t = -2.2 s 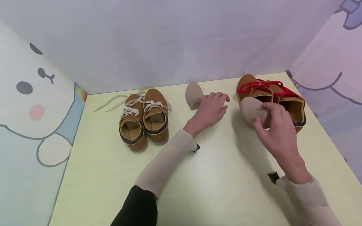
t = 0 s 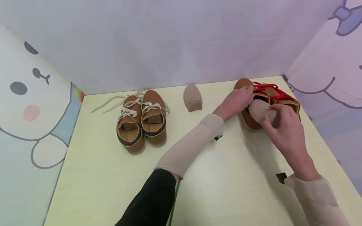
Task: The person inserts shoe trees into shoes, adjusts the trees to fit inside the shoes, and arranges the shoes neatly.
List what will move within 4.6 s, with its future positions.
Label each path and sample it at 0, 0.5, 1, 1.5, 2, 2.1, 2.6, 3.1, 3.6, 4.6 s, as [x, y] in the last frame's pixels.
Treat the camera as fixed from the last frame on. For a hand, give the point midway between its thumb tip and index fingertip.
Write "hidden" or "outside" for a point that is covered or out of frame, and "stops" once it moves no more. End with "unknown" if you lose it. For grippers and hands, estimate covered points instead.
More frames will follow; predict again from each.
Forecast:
beige shoe tree: [262, 112] [262, 111] [260, 110] [259, 108] stops
left hand: [255, 95] [253, 94] [253, 95] [254, 95] [253, 95] [253, 95] [253, 95] [255, 97] [256, 101] [260, 104]
right hand: [272, 113] [271, 111] [269, 108] [268, 104] [265, 101] [266, 101] [263, 100] [262, 101] [265, 102] [267, 104]

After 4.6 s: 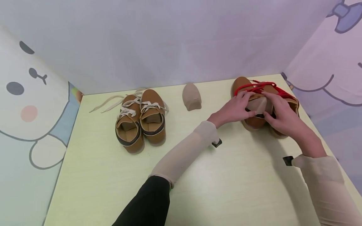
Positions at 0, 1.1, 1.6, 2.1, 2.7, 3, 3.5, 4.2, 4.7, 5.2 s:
right hand: [266, 103] [267, 104] [268, 118] [266, 121] [265, 121] [265, 118] [264, 103] [263, 104] [263, 107] [265, 104]

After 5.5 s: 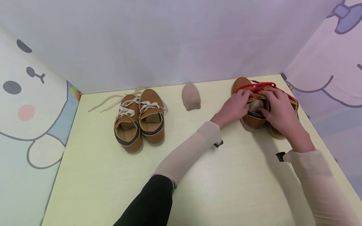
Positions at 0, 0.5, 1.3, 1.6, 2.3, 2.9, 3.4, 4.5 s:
right hand: [263, 102] [259, 101] [257, 99] [256, 99] [256, 95] [254, 97] stops

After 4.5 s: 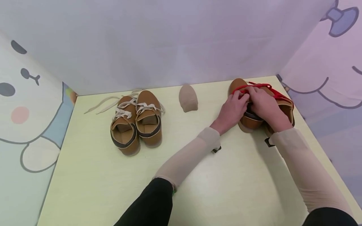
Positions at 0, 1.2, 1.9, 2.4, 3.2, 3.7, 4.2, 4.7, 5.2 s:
beige shoe tree: [188, 98] [188, 98] [186, 93] [186, 94] [198, 98] [218, 100] [236, 105] [265, 113] [280, 118]
left hand: [250, 102] [210, 100] [192, 100] [191, 101] [202, 104] [222, 107] [241, 110] [272, 120] [289, 124]
right hand: [249, 97] [253, 97] [259, 99] [265, 101] [282, 103] [290, 104] [290, 102] stops

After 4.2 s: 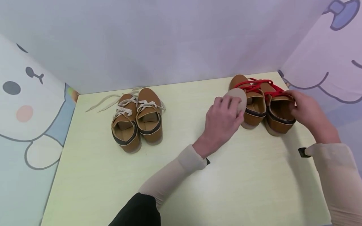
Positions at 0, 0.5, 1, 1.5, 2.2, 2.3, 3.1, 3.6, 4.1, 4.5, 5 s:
beige shoe tree: [236, 101] [265, 109] [281, 114] [286, 110] [292, 112] [294, 113] [289, 109] [289, 107] [290, 107] [286, 107] [283, 105]
left hand: [242, 106] [274, 116] [291, 120] [299, 114] [304, 108] [305, 107] [277, 97] [279, 98] stops
right hand: [292, 98] [291, 98] [290, 98] [290, 98] [300, 98] [301, 100] [306, 104] [308, 99] [301, 103] [297, 102] [291, 102]

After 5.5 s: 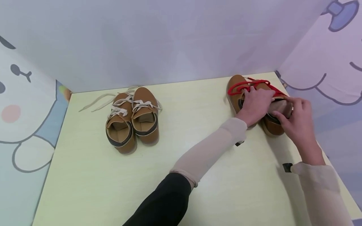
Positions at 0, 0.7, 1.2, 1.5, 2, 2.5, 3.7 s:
right hand: [285, 106] [281, 104] [278, 103] [279, 102] [279, 103] [277, 100] [273, 100]

